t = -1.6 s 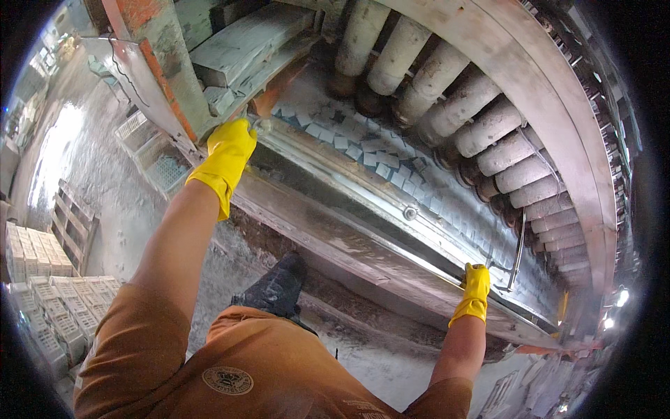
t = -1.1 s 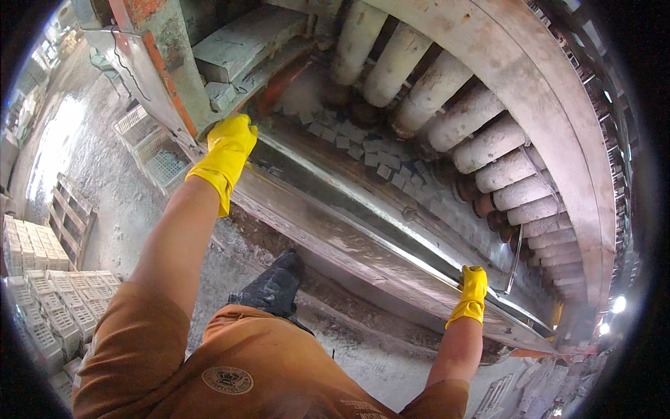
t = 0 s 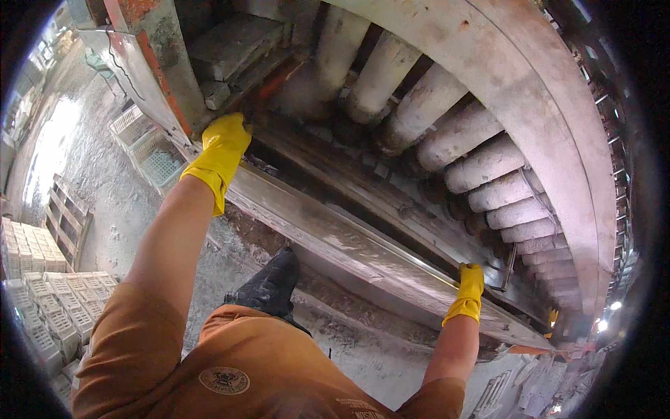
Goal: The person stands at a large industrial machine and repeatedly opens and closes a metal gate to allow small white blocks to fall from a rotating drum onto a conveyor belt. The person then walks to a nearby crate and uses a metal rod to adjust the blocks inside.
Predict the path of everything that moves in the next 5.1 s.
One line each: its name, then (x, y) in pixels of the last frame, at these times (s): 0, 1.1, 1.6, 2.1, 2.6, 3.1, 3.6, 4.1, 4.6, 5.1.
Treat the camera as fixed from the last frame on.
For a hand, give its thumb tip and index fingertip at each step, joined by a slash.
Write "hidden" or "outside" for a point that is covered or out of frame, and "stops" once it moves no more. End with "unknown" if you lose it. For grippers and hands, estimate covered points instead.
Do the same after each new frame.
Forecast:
left hand: (249, 125)/(240, 118) (255, 123)/(246, 118) (250, 130)/(240, 125) (249, 134)/(239, 127) (248, 139)/(240, 132) (248, 144)/(238, 138) (247, 147)/(237, 140) (248, 142)/(239, 134) (250, 137)/(240, 128) unknown
right hand: (462, 262)/(463, 267) (464, 262)/(466, 265) (461, 265)/(462, 269) (459, 271)/(460, 275) (457, 277)/(458, 280) (456, 281)/(456, 284) (454, 284)/(455, 288) (457, 279)/(457, 283) (459, 273)/(460, 277) (460, 270)/(461, 274)

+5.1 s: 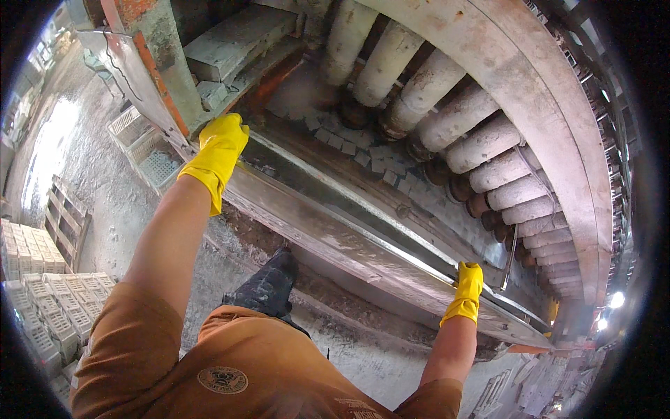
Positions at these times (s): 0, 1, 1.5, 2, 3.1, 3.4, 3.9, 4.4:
small white square tile: hidden hidden hidden hidden hidden hidden (272, 102) (322, 146)
right hand: (460, 261)/(462, 266) (464, 247)/(467, 251) (467, 242)/(468, 247) (465, 253)/(466, 256) (433, 281)/(437, 277) (426, 296)/(432, 290) (427, 299)/(433, 293) (436, 287)/(439, 283)

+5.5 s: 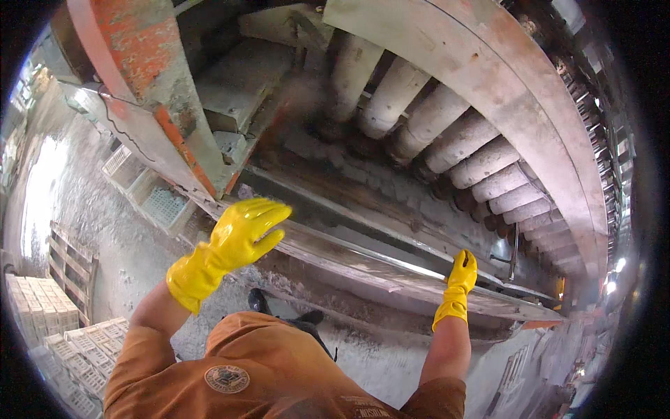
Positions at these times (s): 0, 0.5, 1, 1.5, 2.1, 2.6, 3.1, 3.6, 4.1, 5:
left hand: (279, 232)/(283, 208) (321, 191)/(319, 176) (328, 179)/(326, 169) (324, 179)/(323, 164) (290, 163)/(289, 146) (307, 180)/(314, 157) (315, 182)/(314, 157) (321, 185)/(322, 158) (336, 208)/(340, 184) (332, 271)/(331, 245)
right hand: (462, 252)/(466, 251) (466, 240)/(469, 239) (468, 231)/(470, 229) (466, 232)/(469, 230) (460, 254)/(462, 251) (460, 259)/(463, 255) (454, 277)/(458, 272) (453, 283)/(457, 278) (455, 279)/(456, 274) (451, 264)/(455, 258)

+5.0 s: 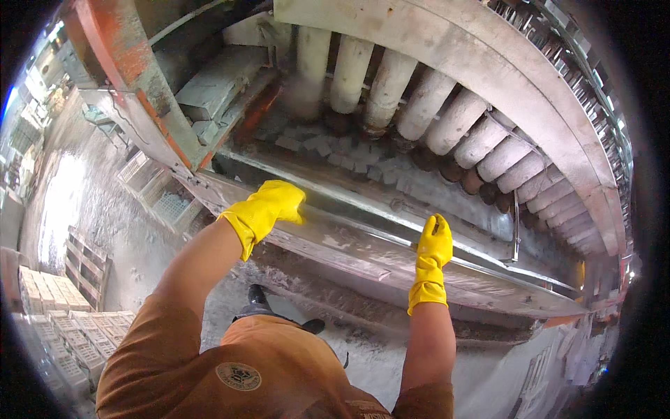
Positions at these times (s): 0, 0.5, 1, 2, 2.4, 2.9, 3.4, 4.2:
left hand: (299, 222)/(299, 200) (281, 217)/(279, 195) (284, 208)/(287, 182) (366, 224)/(374, 202) (401, 242)/(417, 217) (475, 271)/(496, 255) (530, 300)/(545, 288) (540, 293)/(550, 281)
right hand: (431, 218)/(438, 215) (408, 253)/(420, 242) outside (285, 402)/(287, 403) (333, 417)/(329, 417) (395, 411)/(394, 410) outside outside

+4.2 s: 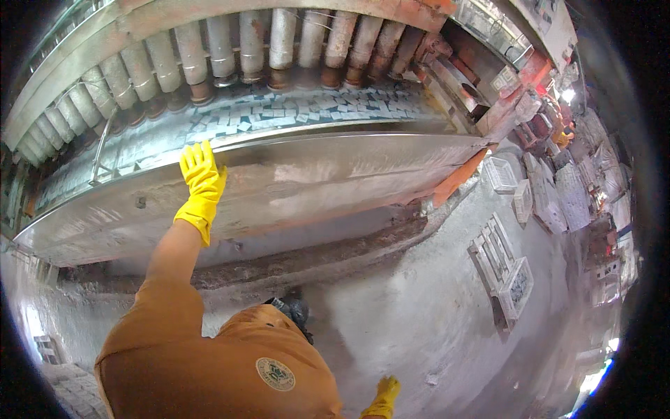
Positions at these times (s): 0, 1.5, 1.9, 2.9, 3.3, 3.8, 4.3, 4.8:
handheld air blower with long dark nozzle: hidden hidden hidden hidden (423, 32) (423, 32) (484, 103) (512, 138)
left hand: (220, 166)/(204, 140) (460, 226)/(452, 220) (467, 196)/(459, 190) (437, 102)/(428, 98) (440, 106)/(430, 101) (443, 103)/(433, 99) (440, 104)/(431, 101) (443, 109)/(432, 109)
right hand: (392, 373)/(388, 371) (487, 309)/(481, 312) (487, 281)/(484, 283) (507, 165)/(507, 168) (459, 68)/(453, 70) (427, 25)/(419, 27) (492, 93)/(486, 102) (514, 128)/(515, 134)

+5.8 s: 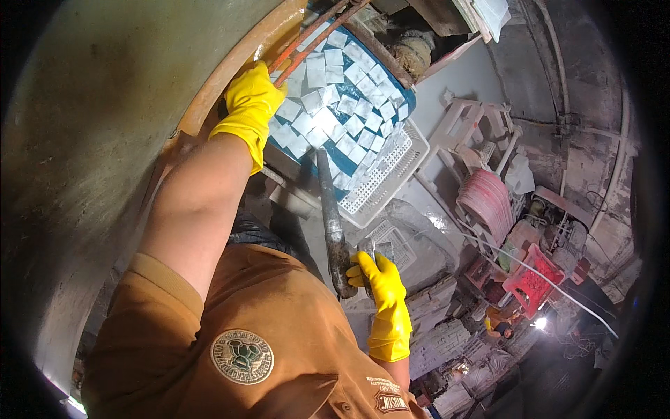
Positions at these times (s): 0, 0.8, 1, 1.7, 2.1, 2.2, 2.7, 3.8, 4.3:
handheld air blower with long dark nozzle: (340, 259) (335, 266) (334, 266) (334, 258) (331, 255) (329, 255) (321, 260) (329, 248) (389, 191)
left hand: (283, 84)/(258, 64) (281, 82)/(256, 62) (281, 81)/(256, 63) (276, 82)/(254, 62) (276, 82)/(254, 61) (276, 81)/(255, 61) (274, 79)/(255, 62) (282, 44)/(271, 30) (272, 51)/(258, 36)
right hand: (362, 254)/(356, 261) (358, 263)/(351, 269) (356, 263)/(350, 269) (358, 257)/(350, 263) (354, 253)/(347, 259) (352, 252)/(347, 259) (338, 266)/(339, 271) (350, 242)/(337, 252) (396, 202)/(398, 200)

